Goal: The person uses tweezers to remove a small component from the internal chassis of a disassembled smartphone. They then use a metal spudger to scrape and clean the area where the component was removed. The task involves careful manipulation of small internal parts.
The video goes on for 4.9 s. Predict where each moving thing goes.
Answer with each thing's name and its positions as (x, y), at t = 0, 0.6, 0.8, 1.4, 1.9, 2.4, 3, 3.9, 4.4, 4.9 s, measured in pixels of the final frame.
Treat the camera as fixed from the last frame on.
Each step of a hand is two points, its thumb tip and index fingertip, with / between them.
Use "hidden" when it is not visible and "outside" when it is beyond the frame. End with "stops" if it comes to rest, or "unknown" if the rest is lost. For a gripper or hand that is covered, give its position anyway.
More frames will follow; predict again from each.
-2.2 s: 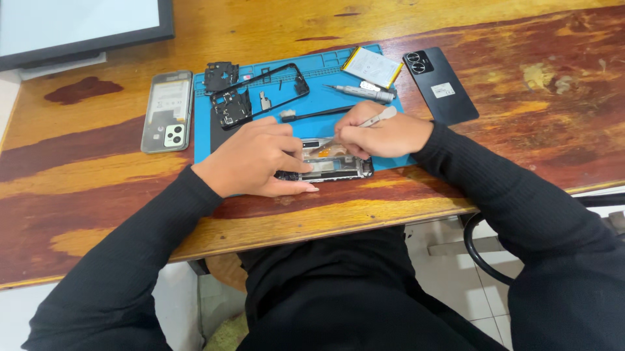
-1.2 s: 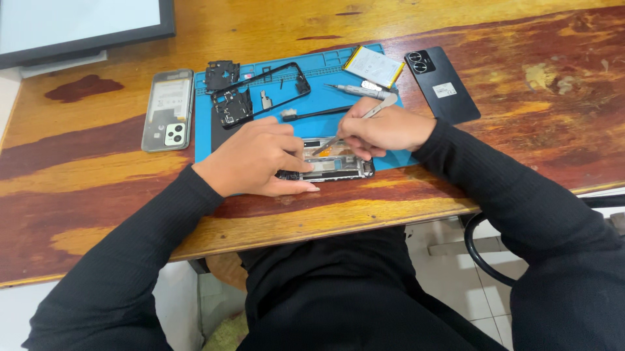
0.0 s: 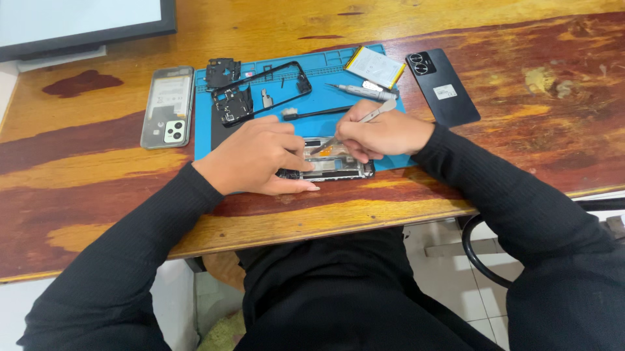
silver metal tweezers: (353, 128) (356, 129) (356, 129) (355, 129) (356, 127) (358, 125) (358, 122) (353, 124) (356, 122) (362, 118)
right hand: (339, 132)/(361, 155) (345, 134)/(365, 156) (344, 134)/(364, 157) (341, 135)/(362, 157) (342, 134)/(364, 155) (343, 133)/(366, 149) (342, 127)/(363, 144) stops

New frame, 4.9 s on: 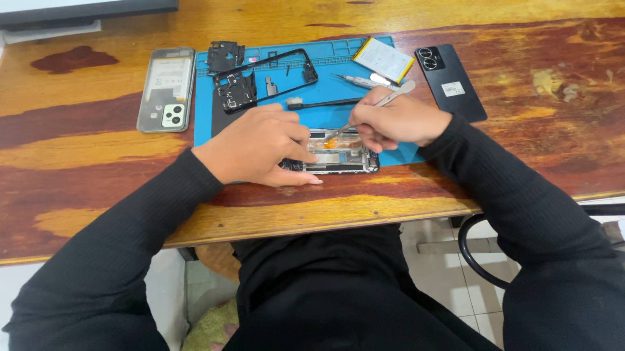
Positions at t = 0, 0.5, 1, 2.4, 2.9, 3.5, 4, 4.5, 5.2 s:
silver metal tweezers: (369, 111) (364, 114) (369, 111) (360, 114) (366, 113) (358, 118) (366, 114) (358, 118) (364, 113)

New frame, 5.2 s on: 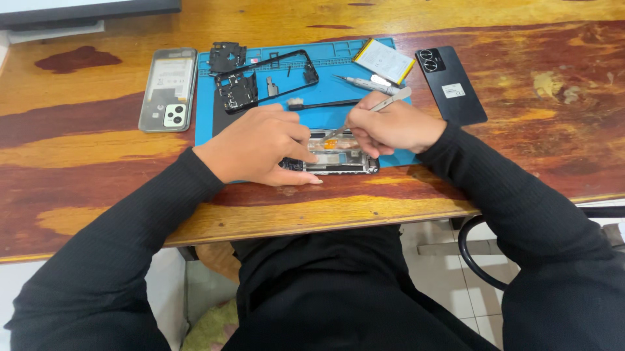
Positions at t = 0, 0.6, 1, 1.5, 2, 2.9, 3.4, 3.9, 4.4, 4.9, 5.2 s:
silver metal tweezers: (366, 114) (367, 112) (360, 120) (366, 114) (360, 119) (368, 117) (362, 119) (356, 123) (365, 118) (354, 127) (352, 126)
right hand: (350, 117)/(372, 138) (351, 115)/(369, 136) (346, 122)/(366, 147) (348, 121)/(370, 141) (345, 121)/(363, 148) (351, 122)/(373, 151) (346, 123)/(365, 146) (342, 127)/(362, 154) (344, 125)/(367, 149) (337, 128)/(362, 160) (335, 127)/(356, 155)

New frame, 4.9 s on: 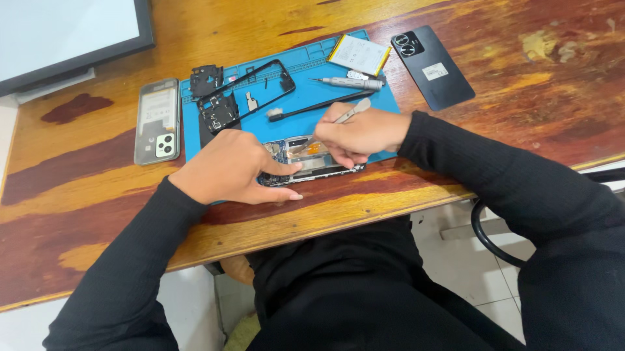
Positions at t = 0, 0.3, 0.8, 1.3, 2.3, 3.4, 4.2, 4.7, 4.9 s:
silver metal tweezers: (334, 126) (332, 124) (335, 123) (362, 91) hidden hidden (344, 131) (350, 135) (346, 137)
right hand: (318, 130)/(348, 157) (315, 129)/(341, 154) (317, 133)/(344, 150) (341, 86)/(307, 82) (336, 150)/(304, 148) (318, 94)/(311, 93) (321, 150)/(332, 152) (336, 151)/(333, 150) (330, 151)/(329, 149)

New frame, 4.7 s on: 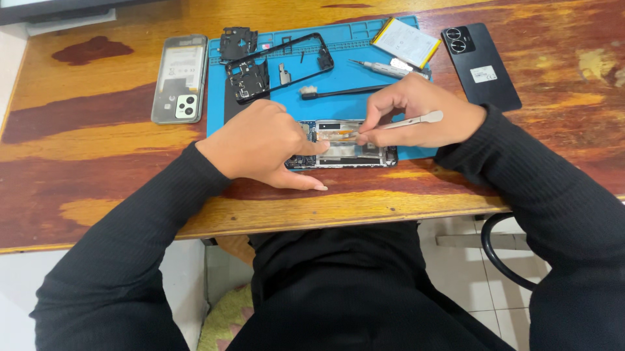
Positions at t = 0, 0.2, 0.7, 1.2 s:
silver metal tweezers: (389, 127) (384, 128) (375, 141) (372, 144)
right hand: (371, 142)/(367, 139) (365, 141)/(363, 138) (354, 155)/(360, 145) (351, 154)/(361, 147)

